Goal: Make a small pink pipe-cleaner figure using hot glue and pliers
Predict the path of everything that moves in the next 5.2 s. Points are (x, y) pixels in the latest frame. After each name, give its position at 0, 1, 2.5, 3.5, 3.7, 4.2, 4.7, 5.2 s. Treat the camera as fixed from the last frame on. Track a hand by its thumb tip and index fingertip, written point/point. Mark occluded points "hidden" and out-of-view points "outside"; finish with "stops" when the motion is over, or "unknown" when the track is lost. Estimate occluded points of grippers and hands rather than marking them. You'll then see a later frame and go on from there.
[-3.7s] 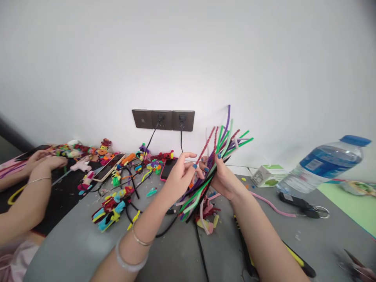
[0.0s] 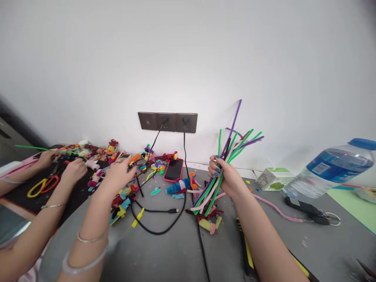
bundle of multicolored pipe cleaners: (222, 168) (230, 170) (212, 167) stops
green pipe cleaner: (220, 149) (96, 124) hidden hidden hidden hidden hidden hidden
straight pink pipe cleaner: hidden hidden hidden (229, 182) (229, 183) (223, 160) (216, 170) (214, 183)
curved pink pipe cleaner: (277, 210) (277, 210) hidden hidden hidden (255, 195) (251, 178) (219, 179)
black pipe cleaner: hidden hidden (217, 197) (217, 197) (217, 197) (220, 182) (218, 203) (218, 203)
left hand: (134, 166)/(133, 161) (106, 153)/(105, 150) (192, 167)/(191, 163) (221, 188)/(222, 189) (223, 191)/(223, 194) (227, 158)/(222, 153) (221, 162)/(216, 162) (225, 173)/(220, 171)
right hand: (212, 156)/(212, 160) (221, 154)/(221, 161) (294, 155)/(308, 144) (241, 158)/(239, 157) (243, 184)/(243, 181) (249, 195)/(244, 194) (254, 157)/(254, 157) (221, 162)/(220, 163)

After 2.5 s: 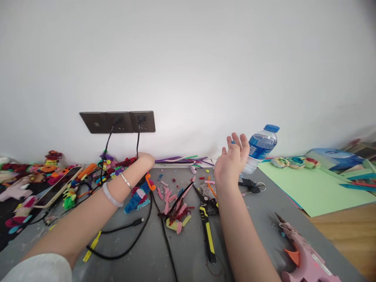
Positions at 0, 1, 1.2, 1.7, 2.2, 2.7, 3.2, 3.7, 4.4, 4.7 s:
straight pink pipe cleaner: hidden (191, 177) (191, 178) (178, 159) (174, 170) (174, 184) (177, 161) (179, 171) (173, 175) (173, 175)
curved pink pipe cleaner: hidden hidden hidden (212, 184) (204, 172) (178, 179) (179, 162) (183, 172) (177, 173) (177, 173)
black pipe cleaner: (182, 194) (182, 194) (182, 194) (179, 181) (179, 203) stops
left hand: (158, 169)/(157, 165) (186, 184)/(186, 185) (188, 187)/(188, 189) (183, 156)/(180, 152) (178, 161)/(176, 161) (184, 171)/(180, 170) (168, 162)/(169, 171) (166, 171)/(169, 167) (90, 195)/(83, 196) unknown
right hand: (233, 144)/(241, 133) (197, 153)/(196, 153) (202, 176)/(202, 174) (209, 184)/(205, 185) (205, 151)/(206, 150) (179, 161)/(179, 161) (189, 155)/(195, 156) (192, 168)/(191, 164) (195, 157)/(204, 143) (197, 153)/(206, 142)

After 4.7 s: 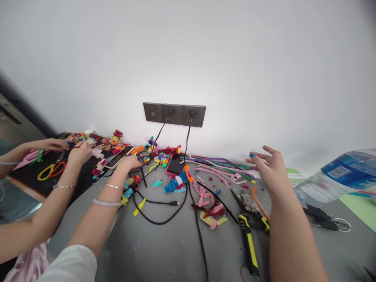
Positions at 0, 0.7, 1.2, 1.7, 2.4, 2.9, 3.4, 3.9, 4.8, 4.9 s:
short purple pipe cleaner: hidden hidden hidden (131, 136) (157, 204) (150, 185) hidden hidden (239, 151) (236, 154)
right hand: (248, 156)/(261, 146) (250, 155)/(258, 147) (252, 155)/(258, 147) (251, 155)/(258, 147) (252, 156)/(259, 148) (251, 156)/(257, 149) (229, 162)/(226, 156) (230, 142)/(226, 151) (172, 203)/(191, 247) (172, 201)/(191, 242)

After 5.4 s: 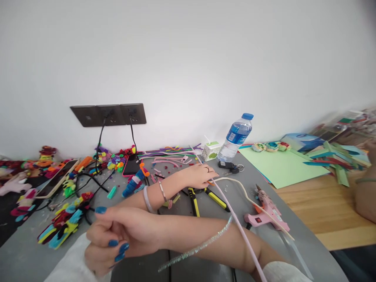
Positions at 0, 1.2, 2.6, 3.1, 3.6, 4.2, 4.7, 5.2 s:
long pale pink pipe cleaner: (230, 208) hidden (155, 181) (130, 214) (32, 186) outside hidden hidden
bent cream pipe cleaner: (247, 196) hidden (172, 164) (182, 208) outside outside (26, 188) (26, 188)
sparkly silver pipe cleaner: (203, 246) hidden (195, 169) (194, 174) stops
orange pipe cleaner: hidden hidden (126, 172) (130, 214) (26, 182) (51, 176) (149, 171) (175, 154)
right hand: (91, 217)/(120, 241) (172, 146)/(174, 160) (199, 160)/(193, 156) (154, 182)/(149, 172) (175, 163)/(166, 164) (179, 163)/(170, 166) (148, 182)/(148, 183) (180, 153)/(179, 151)

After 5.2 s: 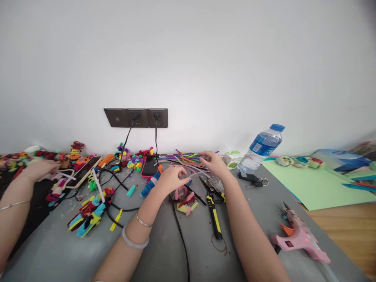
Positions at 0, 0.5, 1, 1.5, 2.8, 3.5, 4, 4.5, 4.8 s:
black pipe cleaner: (197, 195) (197, 195) (197, 195) (191, 190) (194, 164) (196, 163) (196, 167) (199, 164) (201, 162)
thin dark red pipe cleaner piece: hidden hidden hidden (189, 200) (189, 192) (188, 187) (189, 178) (183, 170) (184, 168)
left hand: (188, 179)/(185, 177) (177, 158)/(181, 156) (175, 170)/(179, 166) (177, 182)/(180, 182) (190, 204)/(182, 203) (189, 188)/(186, 189) (186, 179)/(183, 178) (182, 170)/(179, 168) (180, 168)/(179, 165)
right hand: (200, 158)/(198, 156) (201, 156)/(197, 157) (204, 154)/(200, 154) (201, 154)/(197, 156) (194, 160)/(193, 165) (195, 158)/(193, 162) (189, 176)/(188, 173) (190, 169)/(192, 170) (190, 165)/(193, 164)

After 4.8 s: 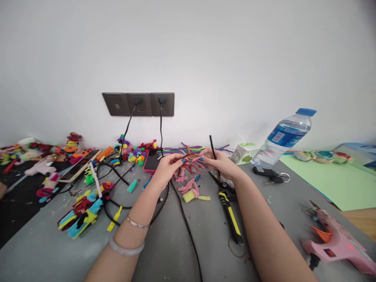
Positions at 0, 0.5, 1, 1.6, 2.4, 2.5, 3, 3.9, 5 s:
black pipe cleaner: (213, 152) (204, 157) (208, 153) (209, 159) (221, 149) (223, 149) (223, 148) (207, 159) (198, 159)
thin dark red pipe cleaner piece: (190, 161) (189, 163) (193, 159) (193, 161) (166, 146) (168, 144) (64, 123) hidden hidden
short brown pipe cleaner piece: hidden (187, 156) (187, 157) (188, 160) (170, 150) (170, 148) (100, 147) (180, 153) (173, 157)
left hand: (187, 160)/(186, 158) (189, 159)/(187, 158) (188, 162)/(188, 155) (196, 166)/(193, 164) (176, 150)/(171, 151) (175, 149)/(172, 150) (101, 149)/(95, 145) (190, 157)/(186, 158) (181, 156)/(176, 159)
right hand: (200, 157)/(201, 156) (192, 165)/(192, 165) (201, 159)/(204, 159) (199, 164)/(203, 162) (211, 146)/(216, 154) (213, 146)/(218, 154) (215, 145)/(208, 152) (194, 162)/(194, 165) (187, 165)/(189, 164)

